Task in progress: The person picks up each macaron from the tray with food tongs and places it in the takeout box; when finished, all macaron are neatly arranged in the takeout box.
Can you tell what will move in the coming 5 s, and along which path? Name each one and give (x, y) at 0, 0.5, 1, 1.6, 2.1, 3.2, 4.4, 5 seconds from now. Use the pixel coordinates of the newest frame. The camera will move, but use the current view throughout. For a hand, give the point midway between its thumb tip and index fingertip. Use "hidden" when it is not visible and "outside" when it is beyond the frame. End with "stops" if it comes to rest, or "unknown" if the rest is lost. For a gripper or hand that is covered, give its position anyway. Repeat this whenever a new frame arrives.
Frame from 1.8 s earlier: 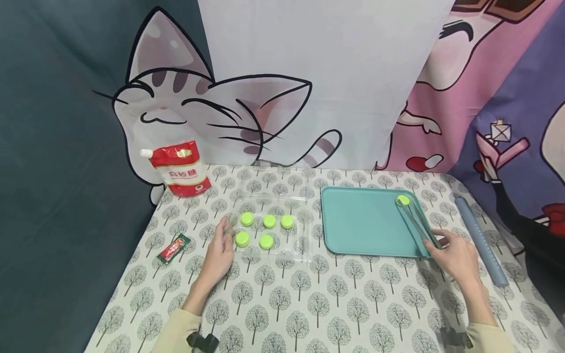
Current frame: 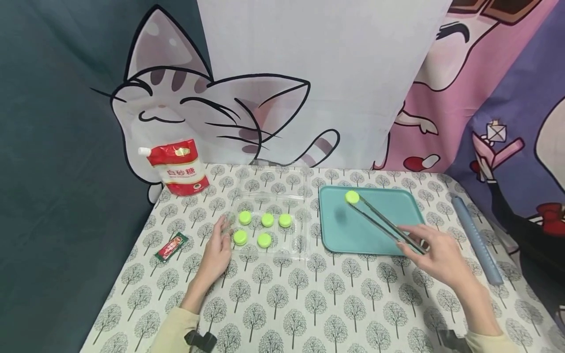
green macaron: (352, 197) (314, 213) (289, 231) (290, 237) (287, 242) stops
metal food tongs: (390, 227) (356, 232) (330, 237) (327, 234) (322, 237) (366, 217) (455, 224) (453, 245)
right hand: (399, 238) (368, 240) (342, 243) (332, 238) (330, 244) (373, 227) (462, 238) (459, 250)

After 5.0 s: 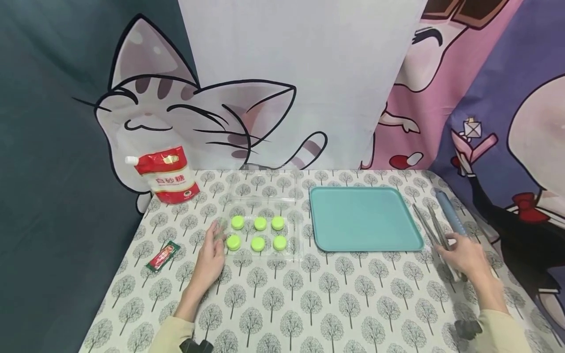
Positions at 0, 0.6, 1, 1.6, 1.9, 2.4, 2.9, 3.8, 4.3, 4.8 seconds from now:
left hand: (217, 231) (217, 230) (218, 230) (217, 231) (217, 230) (218, 230) (218, 230) (201, 226) (197, 227) (213, 249)
right hand: (445, 242) (429, 205) (376, 171) (318, 164) (306, 168) (295, 172) (298, 154) (307, 188) (303, 237) (302, 255)

